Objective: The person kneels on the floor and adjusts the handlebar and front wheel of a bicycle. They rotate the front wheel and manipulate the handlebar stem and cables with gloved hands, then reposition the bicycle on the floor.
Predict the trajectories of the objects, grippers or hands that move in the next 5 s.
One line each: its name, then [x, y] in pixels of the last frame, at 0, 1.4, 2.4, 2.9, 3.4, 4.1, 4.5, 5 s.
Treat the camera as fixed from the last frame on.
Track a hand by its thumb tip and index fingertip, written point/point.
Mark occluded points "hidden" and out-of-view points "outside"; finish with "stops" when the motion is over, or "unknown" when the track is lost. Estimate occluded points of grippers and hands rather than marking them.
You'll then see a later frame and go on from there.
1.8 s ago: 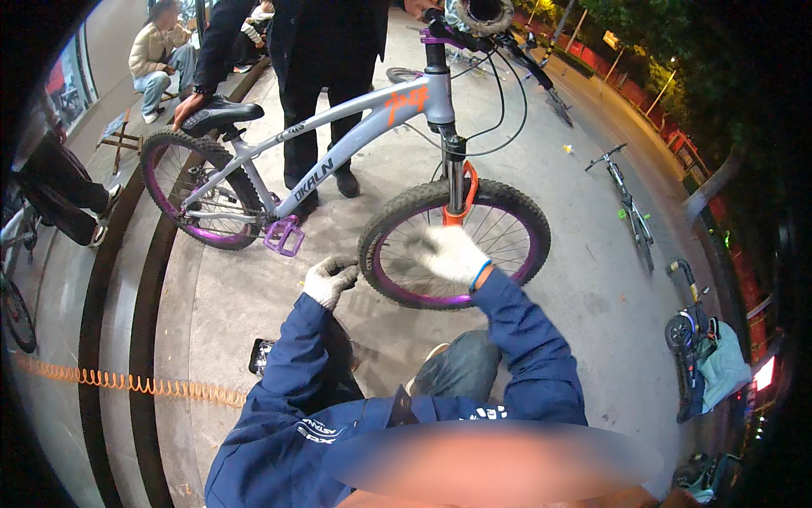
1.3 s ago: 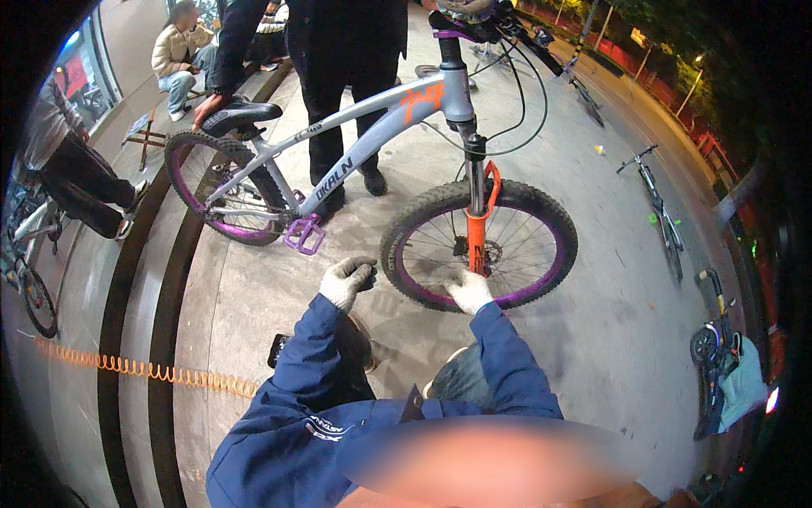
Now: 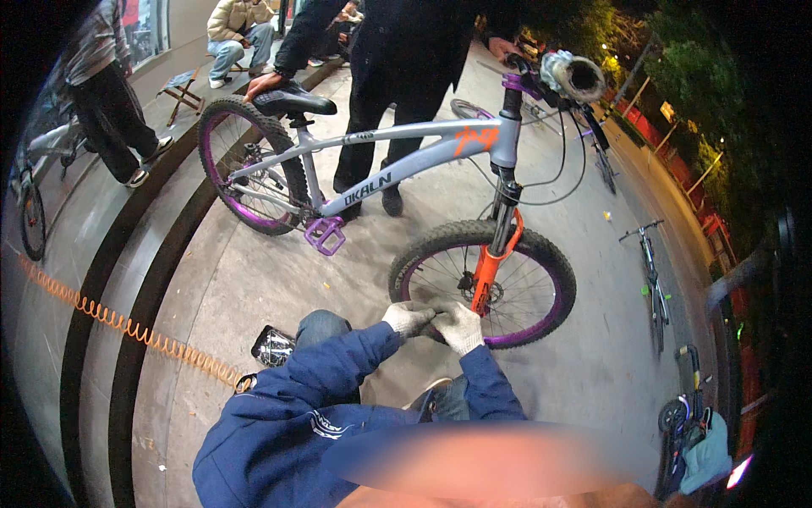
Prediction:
silver mountain bike with purple rims and orange fork: [431, 152] [465, 169] [463, 170] [461, 168] [464, 168] stops
left hand: [432, 309]/[432, 310] [560, 139]/[545, 82] [561, 136]/[544, 99] [564, 137]/[554, 98] [563, 133]/[557, 97] stops
right hand: [437, 320]/[438, 306] [583, 122]/[590, 113] [576, 123]/[584, 111] [580, 124]/[584, 115] [582, 125]/[589, 114] [582, 125]/[590, 114] [581, 126]/[589, 115] [600, 120]/[601, 111]

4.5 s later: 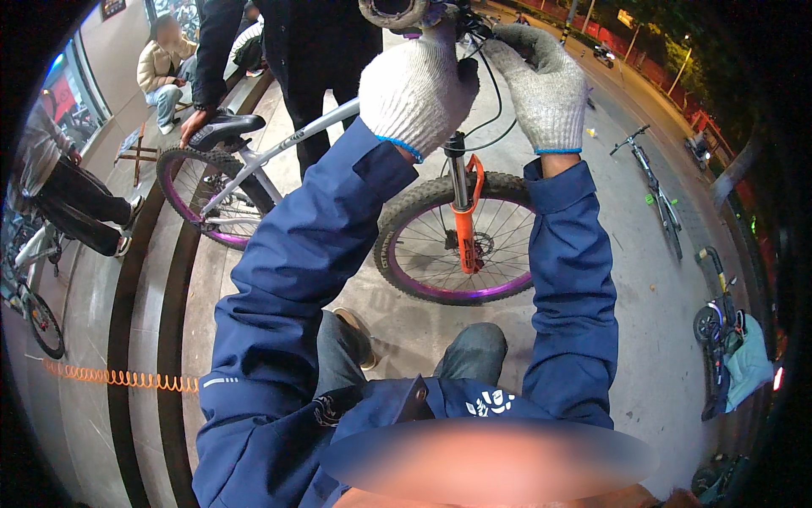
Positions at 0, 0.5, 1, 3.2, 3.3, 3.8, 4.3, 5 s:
silver mountain bike with purple rims and orange fork: [400, 133] [395, 129] [368, 121] stops
left hand: [469, 65]/[446, 24] [466, 72]/[449, 25] [465, 98]/[462, 60] [446, 273]/[445, 268] [446, 273]/[445, 268] [450, 277]/[446, 274] stops
right hand: [491, 49]/[498, 34] [509, 35]/[509, 24] outside [558, 84]/[554, 76] [557, 75]/[551, 71] [508, 49]/[516, 27] [511, 52]/[523, 36] [490, 50]/[511, 30]

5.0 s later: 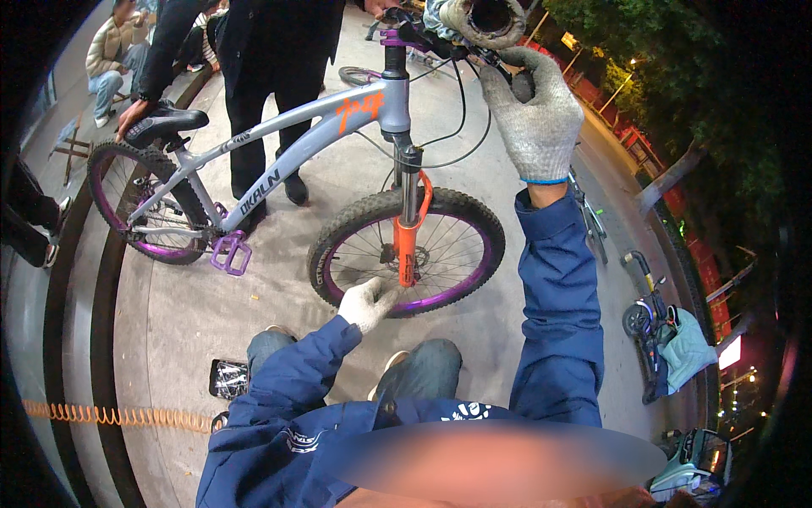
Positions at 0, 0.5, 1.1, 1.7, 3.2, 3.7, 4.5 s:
silver mountain bike with purple rims and orange fork: [327, 130] [328, 130] [329, 129] [329, 130] [310, 144] stops
left hand: [394, 294]/[386, 292] [393, 294]/[388, 292] [394, 295]/[390, 293] [394, 295]/[389, 293] [375, 336]/[370, 322] [364, 346]/[360, 339] [375, 345]/[371, 319]
right hand: [483, 74]/[508, 57] [490, 75]/[509, 61] [490, 76]/[512, 63] [478, 64]/[504, 44] [378, 319]/[366, 316] [369, 343]/[358, 337] [386, 348]/[384, 331]

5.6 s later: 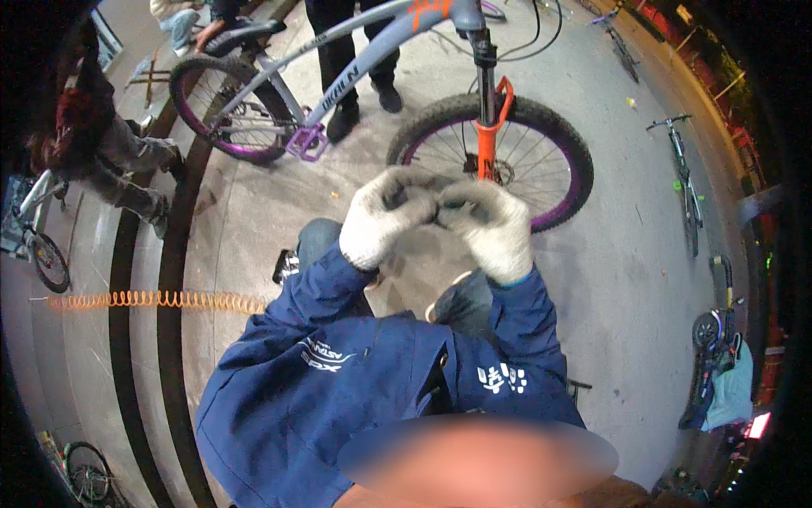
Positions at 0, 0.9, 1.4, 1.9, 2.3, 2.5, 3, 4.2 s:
small black metal part: [436, 203] [401, 189] [354, 188] [339, 199] [295, 153] [252, 130] [199, 113] [171, 114]
left hand: [426, 206]/[427, 184] [389, 194]/[400, 180] [330, 191]/[373, 174] [327, 208]/[353, 184] [287, 164]/[302, 153] [241, 141]/[249, 130] [199, 125]/[205, 123] [172, 113]/[171, 114]
right hand: [448, 219]/[449, 195] [415, 199]/[406, 173] [363, 201]/[352, 170] [343, 214]/[333, 186] [376, 190]/[368, 162] [411, 180]/[409, 156] [481, 188]/[482, 178] [468, 202]/[471, 196]

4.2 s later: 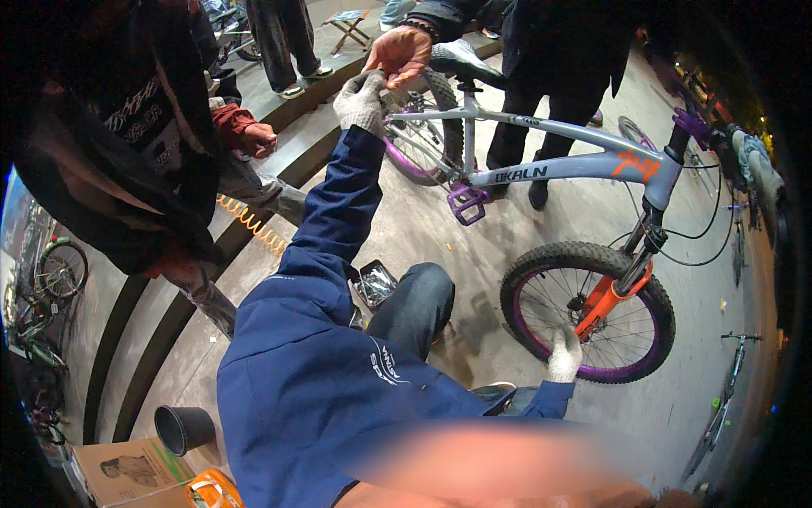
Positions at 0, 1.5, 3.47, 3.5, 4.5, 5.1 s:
silver mountain bike with purple rims and orange fork: [581, 165] [581, 165] [598, 163] stops
left hand: [376, 73]/[373, 73] [380, 71]/[367, 72] [483, 241]/[485, 242] stops
right hand: [557, 331]/[561, 327] [546, 334]/[549, 330] [755, 203]/[769, 197] [758, 206]/[768, 199] [753, 193]/[768, 179] [753, 186]/[766, 188]

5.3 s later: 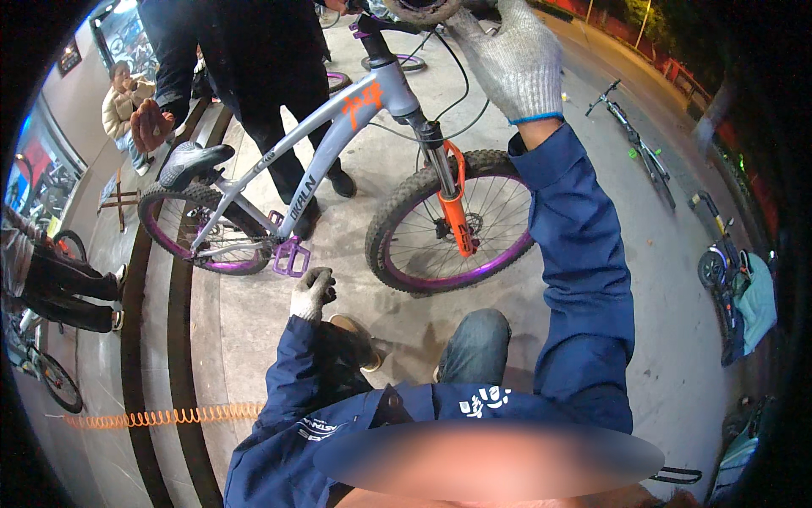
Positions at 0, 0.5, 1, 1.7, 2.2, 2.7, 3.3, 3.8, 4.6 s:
silver mountain bike with purple rims and orange fork: [337, 132] [338, 132] [339, 133] [339, 135] [340, 132] [338, 136] [342, 135] [345, 132] [360, 122]
left hand: [326, 271]/[329, 271] [327, 271]/[330, 271] [326, 272]/[330, 271] [327, 272]/[331, 271] [330, 269]/[333, 268] [268, 177]/[316, 163] outside outside outside
right hand: [452, 7]/[477, 2] [464, 19]/[477, 7] [464, 23]/[476, 10] [484, 20]/[496, 14] [481, 14]/[488, 14] [503, 22]/[503, 16] [492, 8]/outside outside outside

